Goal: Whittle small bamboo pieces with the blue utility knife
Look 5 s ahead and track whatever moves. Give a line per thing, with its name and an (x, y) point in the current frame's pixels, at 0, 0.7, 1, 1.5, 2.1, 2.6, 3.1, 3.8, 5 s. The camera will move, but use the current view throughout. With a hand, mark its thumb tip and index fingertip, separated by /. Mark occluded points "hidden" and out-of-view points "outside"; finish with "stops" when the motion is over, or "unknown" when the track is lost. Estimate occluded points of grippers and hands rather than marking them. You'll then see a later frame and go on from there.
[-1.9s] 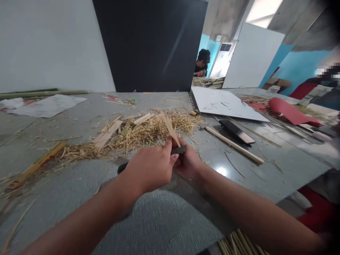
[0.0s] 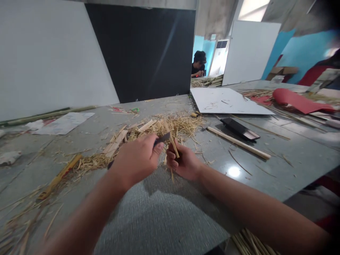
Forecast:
blue and black utility knife: (139, 150) (152, 160) (150, 159) (123, 136) (133, 130) (173, 164) (175, 179) (174, 158) (177, 173)
short flat bamboo piece: (172, 142) (171, 136) (170, 137) (168, 148) (172, 143) (175, 140) (159, 149) (142, 155) (157, 160)
left hand: (162, 144)/(158, 144) (171, 158)/(167, 155) (168, 155)/(162, 155) (135, 134)/(130, 140) (137, 131)/(136, 124) (166, 140)/(160, 141) (156, 154)/(157, 158) (138, 150)/(145, 161) (155, 156)/(163, 164)
right hand: (171, 140)/(175, 152) (172, 143)/(176, 152) (172, 141)/(178, 151) (170, 147)/(176, 155) (172, 140)/(175, 153) (165, 169)/(166, 153) (166, 181)/(165, 180) (172, 164)/(166, 156) (176, 181)/(168, 168)

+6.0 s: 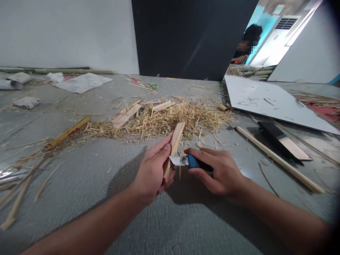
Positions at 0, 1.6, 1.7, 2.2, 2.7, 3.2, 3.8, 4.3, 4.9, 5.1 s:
blue and black utility knife: (195, 163) hidden (226, 124) (199, 155) (195, 158) (197, 158) (195, 149) (196, 139) (199, 148) (198, 153)
short flat bamboo piece: (174, 147) (169, 145) (169, 145) (173, 144) (171, 143) (174, 143) (167, 138) (168, 134) (167, 139) (175, 147)
left hand: (172, 144)/(177, 136) (169, 145)/(171, 134) (167, 141)/(168, 131) (175, 147)/(177, 133) (190, 159)/(179, 156) (191, 159)/(183, 152) (183, 144)/(173, 150) (180, 137)/(173, 147) (177, 144)/(177, 146) (189, 163)/(181, 139)

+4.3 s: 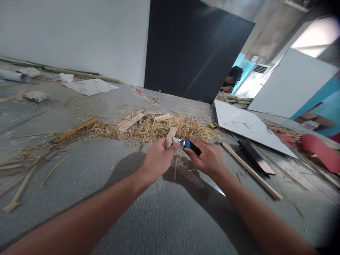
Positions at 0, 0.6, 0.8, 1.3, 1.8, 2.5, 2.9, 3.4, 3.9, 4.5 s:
blue and black utility knife: (191, 147) (193, 154) (192, 157) (188, 164) (188, 163) (184, 160) (185, 159) (186, 161) (188, 160) (188, 156)
short flat bamboo piece: (170, 140) (170, 143) (176, 149) (173, 150) (176, 149) (171, 145) (170, 144) (172, 145) (170, 147) (168, 144)
left hand: (180, 143)/(173, 151) (178, 147)/(176, 150) (187, 160)/(180, 145) (189, 163)/(177, 160) (188, 162)/(180, 152) (183, 154)/(173, 157) (181, 153)/(171, 158) (182, 157)/(173, 155) (180, 157)/(169, 156) (179, 150)/(167, 157)
right hand: (185, 147)/(186, 137) (188, 158)/(186, 147) (187, 162)/(184, 149) (182, 171)/(179, 159) (184, 168)/(182, 156) (180, 163)/(180, 150) (181, 162)/(182, 151) (182, 165)/(182, 154) (183, 163)/(183, 150) (182, 158)/(184, 146)

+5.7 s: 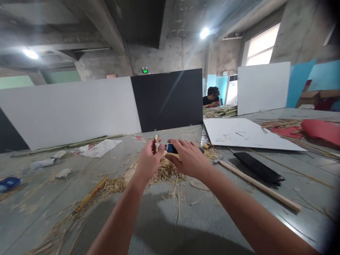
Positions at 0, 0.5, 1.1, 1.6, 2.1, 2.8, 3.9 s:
blue and black utility knife: (177, 149) (182, 142) (225, 121) (175, 146) (176, 146) (175, 146) (204, 171)
short flat bamboo piece: (157, 144) (162, 137) (145, 143) (157, 140) (160, 139) (158, 140) (186, 165)
left hand: (164, 145)/(162, 141) (171, 140)/(166, 134) (155, 142)/(152, 150) (169, 145)/(164, 146) (169, 143)/(166, 144) (167, 142)/(161, 149) (201, 170)/(192, 172)
right hand: (169, 156)/(170, 146) (175, 145)/(177, 138) (212, 117)/(217, 121) (171, 151)/(169, 143) (172, 150)/(170, 141) (171, 149)/(171, 137) (199, 174)/(202, 172)

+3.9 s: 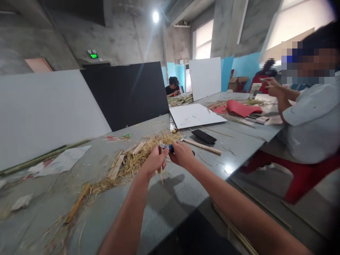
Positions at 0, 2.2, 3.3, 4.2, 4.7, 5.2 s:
blue and black utility knife: (173, 149) hidden (173, 181) (173, 177) (183, 162) (175, 187)
short flat bamboo piece: (160, 148) (153, 203) (157, 202) (160, 203) (155, 206) (155, 198)
left hand: (170, 148)/(165, 151) (154, 199)/(154, 198) (157, 197)/(159, 198) (159, 197)/(159, 193) (157, 199)/(157, 193) (155, 197)/(151, 186)

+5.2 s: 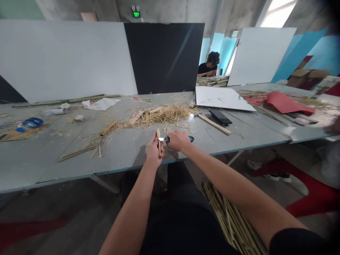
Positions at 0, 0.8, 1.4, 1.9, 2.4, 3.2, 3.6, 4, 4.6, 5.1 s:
blue and black utility knife: (176, 140) (179, 109) (162, 104) (168, 98) (166, 102) (167, 102) (169, 102) (185, 88) (167, 113) (165, 125)
short flat bamboo piece: (159, 140) (155, 134) (152, 96) (159, 92) (159, 90) (160, 91) (161, 91) (164, 92) (155, 109) (157, 116)
left hand: (159, 137)/(159, 132) (153, 127)/(152, 124) (152, 91)/(150, 87) (157, 88)/(157, 88) (157, 87)/(157, 84) (158, 88)/(158, 85) (160, 89)/(160, 86) (163, 88)/(164, 88) (156, 106)/(157, 112) (157, 114)/(158, 118)
right hand: (170, 141)/(170, 141) (173, 110)/(175, 112) (159, 104)/(160, 104) (166, 99)/(166, 100) (164, 104)/(165, 104) (166, 103)/(165, 102) (167, 101)/(167, 101) (181, 87)/(182, 92) (164, 116)/(165, 113) (161, 126)/(162, 126)

